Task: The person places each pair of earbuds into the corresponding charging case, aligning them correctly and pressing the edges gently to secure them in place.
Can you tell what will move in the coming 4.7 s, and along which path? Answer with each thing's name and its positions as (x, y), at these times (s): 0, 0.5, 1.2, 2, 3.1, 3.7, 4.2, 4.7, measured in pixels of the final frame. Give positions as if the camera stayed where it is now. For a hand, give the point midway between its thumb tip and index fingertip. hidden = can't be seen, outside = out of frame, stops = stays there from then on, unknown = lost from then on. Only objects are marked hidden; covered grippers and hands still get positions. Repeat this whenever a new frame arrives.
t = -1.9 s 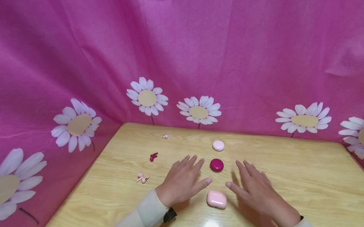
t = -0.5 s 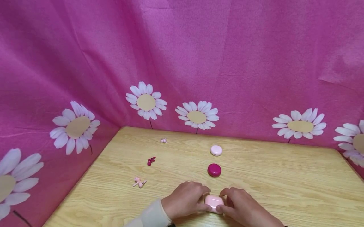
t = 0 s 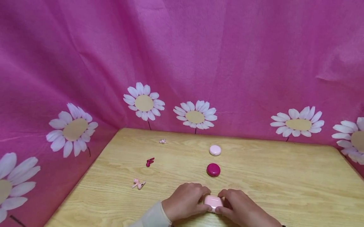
peach-pink rectangular charging case: (213, 202) (213, 203) (214, 202) (215, 195) (215, 180) (215, 165) (216, 159) (216, 160)
left hand: (211, 202) (212, 201) (212, 197) (210, 188) (212, 174) (211, 158) (214, 152) (214, 155)
right hand: (216, 203) (216, 203) (217, 200) (218, 189) (219, 176) (219, 160) (221, 153) (221, 156)

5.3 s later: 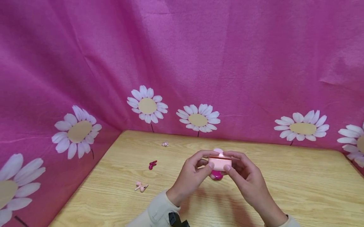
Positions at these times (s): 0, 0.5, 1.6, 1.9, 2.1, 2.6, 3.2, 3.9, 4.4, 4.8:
right hand: (226, 158) (226, 157) (226, 156) (227, 156) (227, 156) (227, 156) (224, 163) stops

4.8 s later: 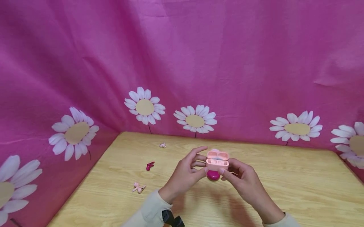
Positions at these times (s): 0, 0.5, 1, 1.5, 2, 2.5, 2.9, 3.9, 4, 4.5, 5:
peach-pink earbud: (135, 186) (135, 186) (135, 186) (135, 186) (135, 186) hidden hidden (138, 188) (138, 188) (139, 184) (150, 176)
left hand: (210, 156) (195, 158) (175, 158) (152, 159) (142, 173) (143, 179) (143, 181) (143, 182) (143, 182) (141, 179) (154, 170)

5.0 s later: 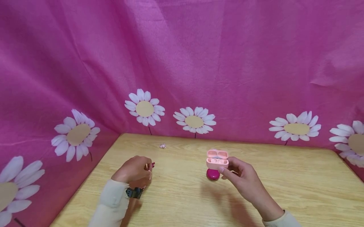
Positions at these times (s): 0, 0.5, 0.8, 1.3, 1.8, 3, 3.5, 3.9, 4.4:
peach-pink earbud: (150, 176) (167, 162) (174, 157) (185, 155) (192, 155) (204, 158) (211, 160) (215, 161) (217, 163)
left hand: (154, 170) (171, 161) (178, 157) (188, 153) (194, 153) (205, 157) (214, 159) (218, 159) (220, 161)

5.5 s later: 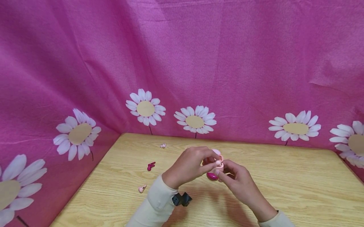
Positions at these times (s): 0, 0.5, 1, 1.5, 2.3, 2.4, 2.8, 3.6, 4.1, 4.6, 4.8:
peach-pink earbud: (218, 163) (217, 163) (209, 159) (210, 155) (208, 159) (208, 158) (211, 156) (211, 157) (212, 157) stops
left hand: (221, 160) (219, 160) (212, 157) (213, 155) stops

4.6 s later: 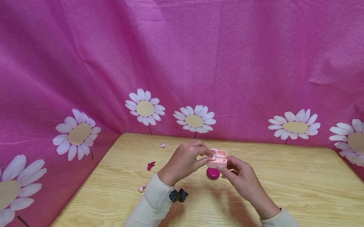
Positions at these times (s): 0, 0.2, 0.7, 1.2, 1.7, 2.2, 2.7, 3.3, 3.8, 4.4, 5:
peach-pink earbud: (142, 189) (142, 189) (142, 189) (142, 189) (142, 189) (142, 189) (142, 189) (142, 189) (146, 187) (167, 171) (186, 153)
left hand: (213, 155) (214, 155) (214, 156) (211, 154) (186, 152) (169, 153) (154, 169) (146, 186) (148, 185) (167, 171) (188, 153)

